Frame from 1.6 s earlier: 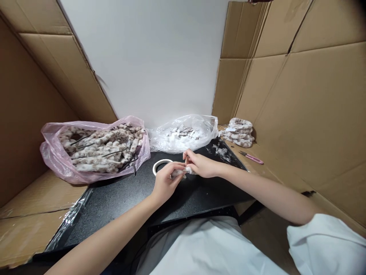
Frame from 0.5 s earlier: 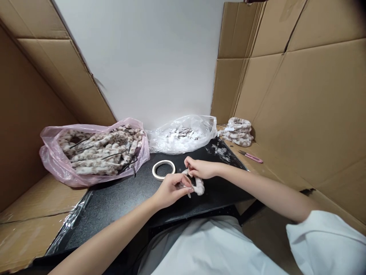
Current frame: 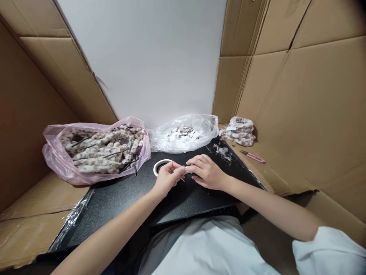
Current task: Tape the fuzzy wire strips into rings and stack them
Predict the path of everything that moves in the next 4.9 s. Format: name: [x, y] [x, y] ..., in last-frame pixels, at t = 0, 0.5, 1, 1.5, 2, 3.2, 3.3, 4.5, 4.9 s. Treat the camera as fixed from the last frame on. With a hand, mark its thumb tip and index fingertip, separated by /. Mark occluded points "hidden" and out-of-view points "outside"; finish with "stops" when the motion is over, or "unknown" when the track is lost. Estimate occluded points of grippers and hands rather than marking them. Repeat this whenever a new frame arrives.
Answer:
fuzzy white-brown ring with tag: [186, 171] [183, 173] [182, 177] [182, 179] [191, 174] [185, 179] [184, 179] [188, 181] [184, 182]
left hand: [186, 168]/[182, 170] [189, 173]/[184, 174] [185, 170]/[182, 175] [187, 172]/[183, 176] [185, 178]/[185, 171] [174, 162]/[178, 180] [176, 162]/[180, 180] [186, 172]/[182, 181] [184, 169]/[182, 178]
right hand: [193, 177]/[186, 172] [188, 169]/[188, 173] [190, 176]/[188, 177] [190, 175]/[188, 176] [188, 157]/[195, 159] [193, 164]/[198, 178] [192, 165]/[198, 178] [186, 168]/[187, 172] [189, 176]/[185, 177]

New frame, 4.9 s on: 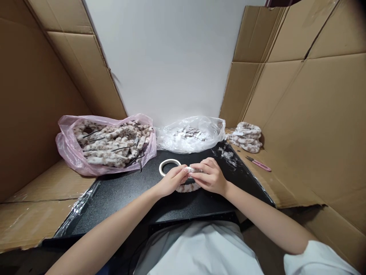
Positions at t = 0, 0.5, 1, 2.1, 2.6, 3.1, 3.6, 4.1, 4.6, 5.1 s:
fuzzy white-brown ring with tag: [189, 183] [193, 181] [195, 179] [192, 190] [194, 190] [195, 190] [194, 190] [195, 190] [196, 192] [197, 194]
left hand: [190, 169]/[187, 178] [190, 176]/[190, 179] [189, 172]/[193, 170] [190, 169]/[189, 173] [189, 173]/[190, 175] [192, 179]/[193, 180] [194, 175]/[192, 179] [193, 174]/[189, 178] [195, 175]/[191, 184] [194, 172]/[188, 184]
right hand: [194, 177]/[190, 177] [193, 175]/[194, 171] [195, 171]/[198, 169] [193, 178]/[194, 179] [193, 178]/[195, 179] [193, 176]/[197, 175] stops

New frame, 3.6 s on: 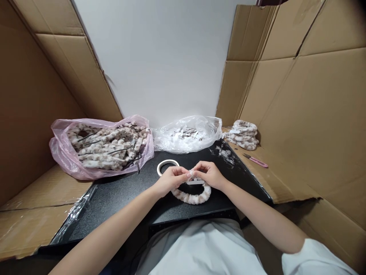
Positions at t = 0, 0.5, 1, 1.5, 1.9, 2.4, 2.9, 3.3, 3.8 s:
fuzzy white-brown ring with tag: [192, 189] [192, 189] [193, 191] [194, 192] [189, 181] [262, 95] [242, 125] [246, 125] [246, 125]
left hand: [192, 174]/[190, 178] [191, 174]/[187, 177] [193, 175]/[189, 183] [192, 171]/[187, 183] [181, 161]/[177, 173] [178, 165]/[190, 166] [181, 168]/[190, 171] [173, 155]/[172, 156] [116, 154]/[113, 152]
right hand: [192, 174]/[193, 173] [192, 172]/[193, 172] [192, 173]/[193, 173] [191, 172]/[193, 173] [194, 170]/[194, 176] [250, 100]/[246, 107] [240, 132]/[245, 123] [218, 142]/[215, 135] [185, 180]/[177, 179]

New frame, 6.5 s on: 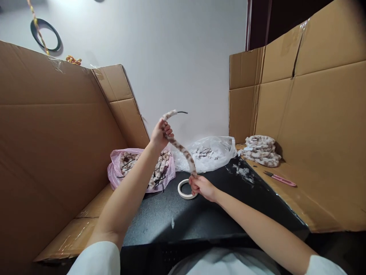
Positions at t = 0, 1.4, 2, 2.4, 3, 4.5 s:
fuzzy white-brown wire strip: [182, 149] [184, 187] [180, 190] [180, 190] [181, 191] [179, 188]
left hand: [163, 116]/[164, 125] [166, 155]/[168, 164] [204, 171]/[205, 178] [205, 173]/[206, 178] [203, 174]/[200, 180] [202, 171]/[199, 178]
right hand: [190, 176]/[190, 184] [211, 164]/[218, 169] [207, 161]/[208, 161] [203, 168]/[206, 170] [201, 176]/[202, 175] [201, 175]/[201, 171]

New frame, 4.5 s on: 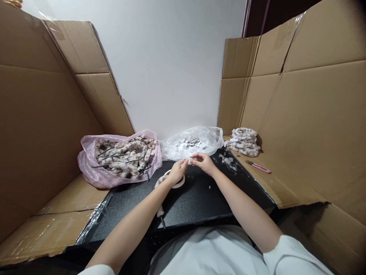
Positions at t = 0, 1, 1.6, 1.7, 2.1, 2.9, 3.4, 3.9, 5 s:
left hand: [190, 160]/[187, 167] [190, 162]/[191, 168] [191, 161]/[190, 168] [190, 160]/[190, 167] [192, 162]/[192, 168] [193, 161]/[192, 167] [192, 161]/[194, 166] [192, 163]/[191, 169] [191, 161]/[190, 168]
right hand: [189, 164]/[189, 160] [196, 157]/[198, 152] [200, 150]/[201, 150] [198, 151]/[198, 150] [199, 149]/[194, 152] [194, 154]/[187, 158] [189, 157]/[185, 160] [193, 154]/[196, 162] [192, 158]/[196, 164]

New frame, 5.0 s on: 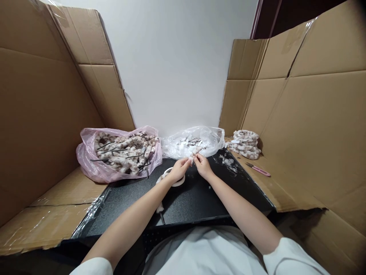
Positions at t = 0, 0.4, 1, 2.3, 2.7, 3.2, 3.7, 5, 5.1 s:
right hand: [193, 157]/[196, 163] [191, 158]/[195, 164] [190, 160]/[193, 166] [191, 159]/[192, 160] [191, 161]/[192, 161] [190, 165]/[190, 163] [188, 166]/[190, 160] [188, 168]/[188, 166] [188, 169]/[188, 165]

